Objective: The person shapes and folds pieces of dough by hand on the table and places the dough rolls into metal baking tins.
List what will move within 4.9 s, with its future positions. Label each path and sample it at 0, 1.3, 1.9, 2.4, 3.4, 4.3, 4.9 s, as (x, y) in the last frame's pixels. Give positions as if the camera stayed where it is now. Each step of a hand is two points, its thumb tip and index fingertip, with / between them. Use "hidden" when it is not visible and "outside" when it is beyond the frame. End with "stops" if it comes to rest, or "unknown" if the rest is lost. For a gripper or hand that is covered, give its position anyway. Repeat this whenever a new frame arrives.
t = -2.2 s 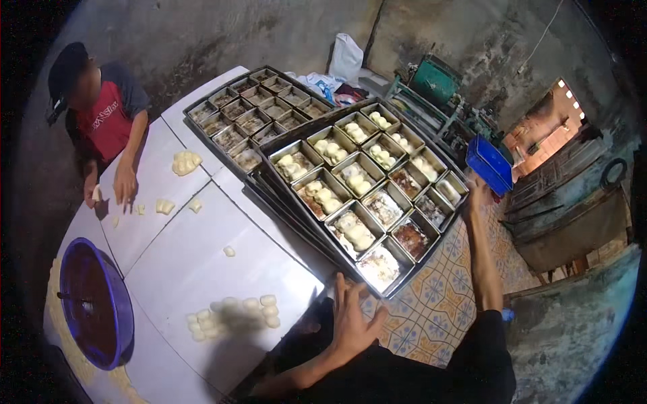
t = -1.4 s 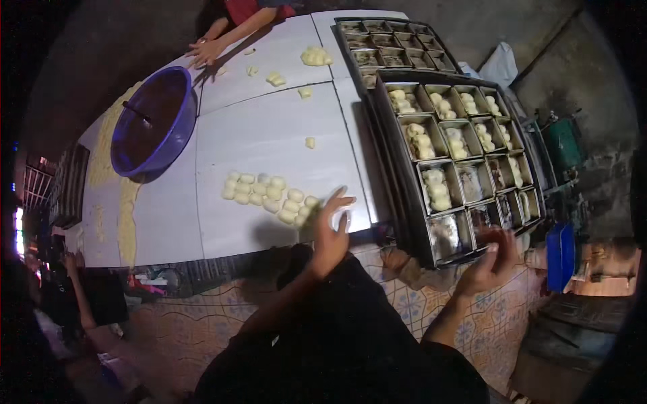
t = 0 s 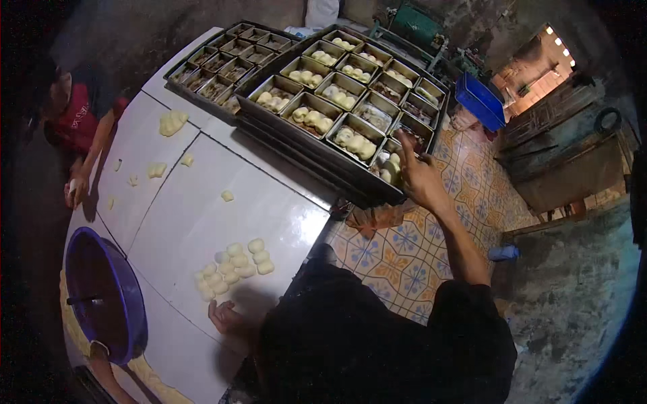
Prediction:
row of dough rolls: (261, 257) (371, 112) (384, 116) stops
row of dough rolls: (241, 260) (241, 260) (247, 267) (388, 147) (406, 141) stops
row of dough rolls: (226, 268) (226, 268) (226, 268) (226, 268) (236, 278) (391, 92) (393, 91)
row of dough rolls: (215, 279) (215, 279) (215, 279) (215, 279) (215, 279) (215, 279) (226, 295)
left hand: (224, 300)/(219, 296) (211, 315)/(208, 310) (217, 326)/(205, 328) (212, 309)/(200, 313) (212, 320)/(198, 321) (201, 304)/(190, 305) (213, 323)/(201, 324)
right hand: (410, 169)/(406, 134) (372, 103)/(379, 94) (242, 283)/(223, 264) (378, 160)/(374, 126) (230, 299)/(209, 281) (387, 83)/(392, 58) (221, 309)/(198, 292)

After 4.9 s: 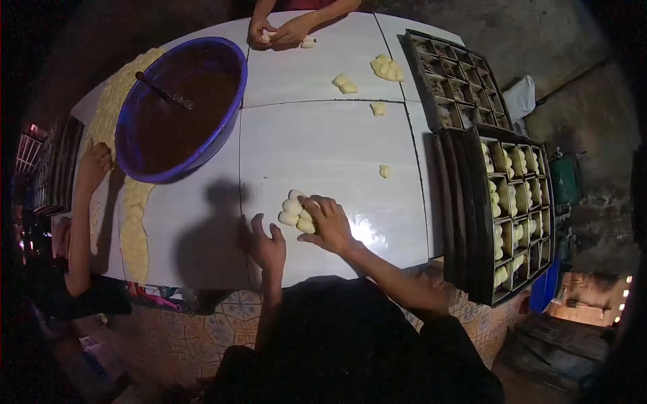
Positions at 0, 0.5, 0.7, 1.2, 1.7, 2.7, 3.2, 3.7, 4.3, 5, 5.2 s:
row of dough rolls: (306, 215) (454, 252) (538, 244) (535, 249) stops
row of dough rolls: (290, 208) (290, 208) (290, 208) (290, 208) (298, 201) (556, 233) (551, 235) (546, 254) stops
left hand: (272, 224)/(260, 214) (280, 206)/(268, 197) (294, 201)/(283, 190) (282, 204)/(273, 195) (295, 193)/(287, 187) (351, 209)/(341, 203) (363, 210)/(352, 204) (333, 223)/(321, 216) (325, 259)/(311, 235) (238, 279)/(233, 272) (169, 298)/(166, 298)
right hand: (306, 226)/(309, 194) (472, 265)/(476, 237) (547, 247)/(558, 236) (502, 223)/(510, 208) (294, 211)/(292, 199) (571, 239)/(578, 234) (559, 243)/(563, 233) (539, 271)/(540, 264) (366, 251)/(382, 232) (302, 250)/(302, 231) (230, 281)/(224, 266)

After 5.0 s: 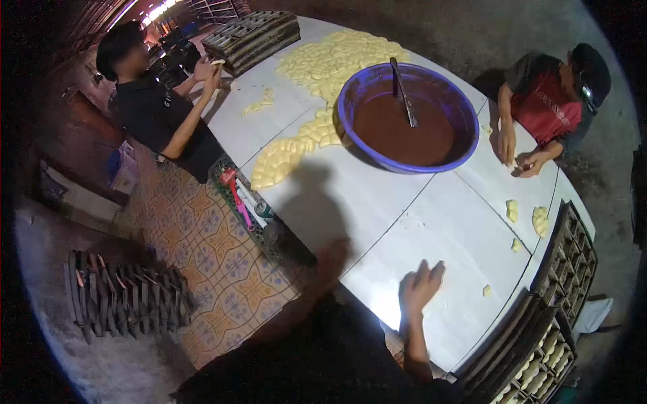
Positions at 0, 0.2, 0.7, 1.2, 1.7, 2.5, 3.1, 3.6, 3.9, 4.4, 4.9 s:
small dough scrap: (486, 291) (486, 291) (486, 291) (486, 291) (486, 291) (486, 291) (494, 277) (478, 296) (467, 308) stops
rounded slab of cut dough: (276, 162) (276, 162) (283, 154) (283, 147) (383, 234) (432, 260) (441, 263) (432, 264) (430, 266) (422, 257) (427, 263)
left hand: (349, 244)/(352, 237) (278, 197)/(275, 194) (278, 159)/(277, 162) (266, 143)/(266, 141) (372, 227)/(384, 218) (412, 247)/(413, 228) (442, 295)/(457, 276) (431, 288)/(445, 270) (424, 287)/(441, 268) (394, 241)/(403, 230) (297, 135)/(300, 133)
right hand: (418, 272)/(429, 261) (353, 241)/(359, 228) (305, 138)/(305, 142) (288, 131)/(292, 135) (403, 225)/(408, 216) (459, 289)/(465, 284) (497, 282)/(502, 276) (469, 303)/(478, 297) (454, 293)/(458, 291) (456, 288)/(463, 287) (353, 154)/(364, 146)

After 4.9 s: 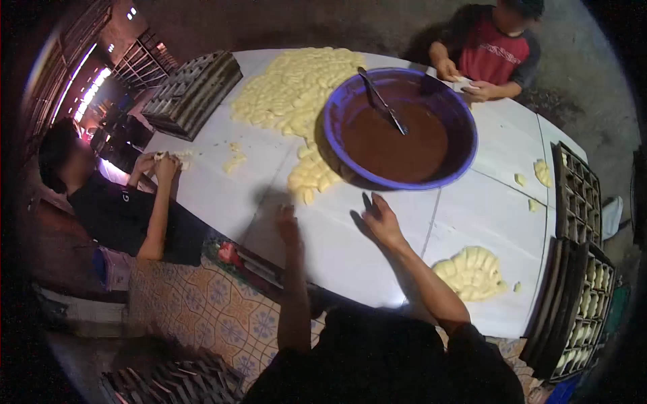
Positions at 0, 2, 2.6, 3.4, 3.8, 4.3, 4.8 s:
irregular slab of cut dough: (312, 174) (435, 233) stops
small dough piece: hidden (540, 242) (524, 270) (496, 191) (459, 160) (501, 248) (506, 289)
left hand: (290, 208)/(291, 203) (486, 250)/(484, 229) (516, 260)/(516, 252) (471, 167)/(490, 175) (479, 129)/(452, 150) (506, 256)/(500, 245) (513, 282)/(509, 283)
right hand: (366, 208)/(371, 193) (535, 240)/(538, 230) (530, 271)/(539, 255) (527, 250)/(516, 223) (506, 242)/(501, 225) (507, 264)/(510, 253) (516, 286)/(515, 281)

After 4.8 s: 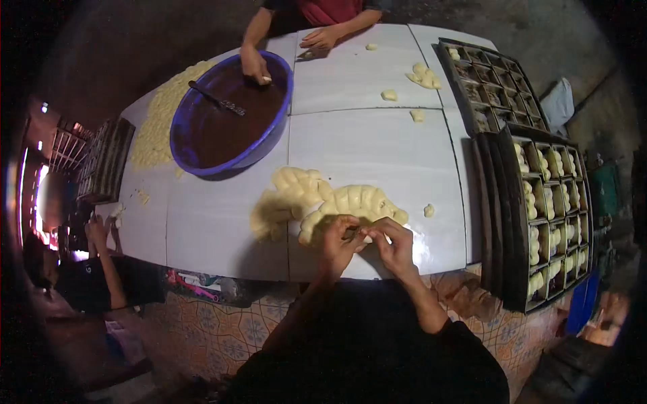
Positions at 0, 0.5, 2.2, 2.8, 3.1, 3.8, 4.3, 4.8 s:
small dough piece: (364, 235) (402, 176) (394, 171) stops
small dough piece: hidden hidden (265, 124) (315, 183) (337, 201) (373, 210) (394, 174) (395, 178)
left hand: (366, 226)/(365, 227) (381, 211)/(378, 179) (225, 109)/(264, 109) (270, 152)/(306, 160) (332, 206)/(329, 187) (371, 216)/(365, 192) (388, 204)/(380, 170) (388, 223)/(378, 178)
right hand: (371, 230)/(367, 223) (399, 187)/(400, 174) (315, 205)/(325, 163) (326, 174)/(320, 174) (343, 206)/(338, 193) (380, 210)/(370, 195) (410, 167)/(409, 154) (430, 193)/(431, 182)

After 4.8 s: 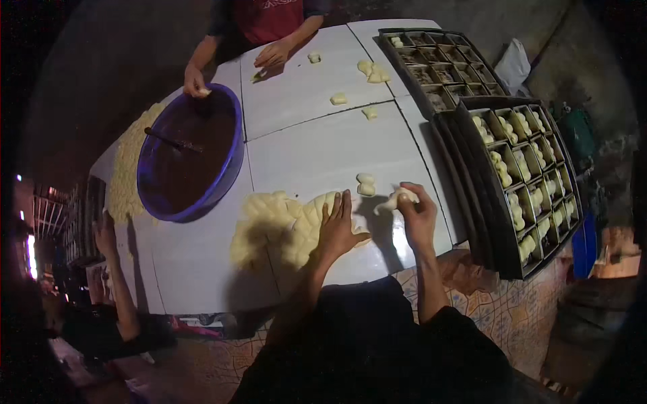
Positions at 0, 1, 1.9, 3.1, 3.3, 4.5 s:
small dough piece: (401, 198) (218, 160) (315, 218) (359, 184) (358, 186) (353, 195)
left hand: (366, 232)/(346, 191) (188, 160)/(224, 151) (315, 224)/(312, 210) (313, 210)/(313, 203) (331, 216)/(324, 186) (229, 212)/(275, 195)
right hand: (399, 196)/(398, 185) (303, 213)/(302, 179) (326, 223)/(317, 209) (372, 173)/(364, 157) (352, 190)/(349, 175) (297, 232)/(288, 198)

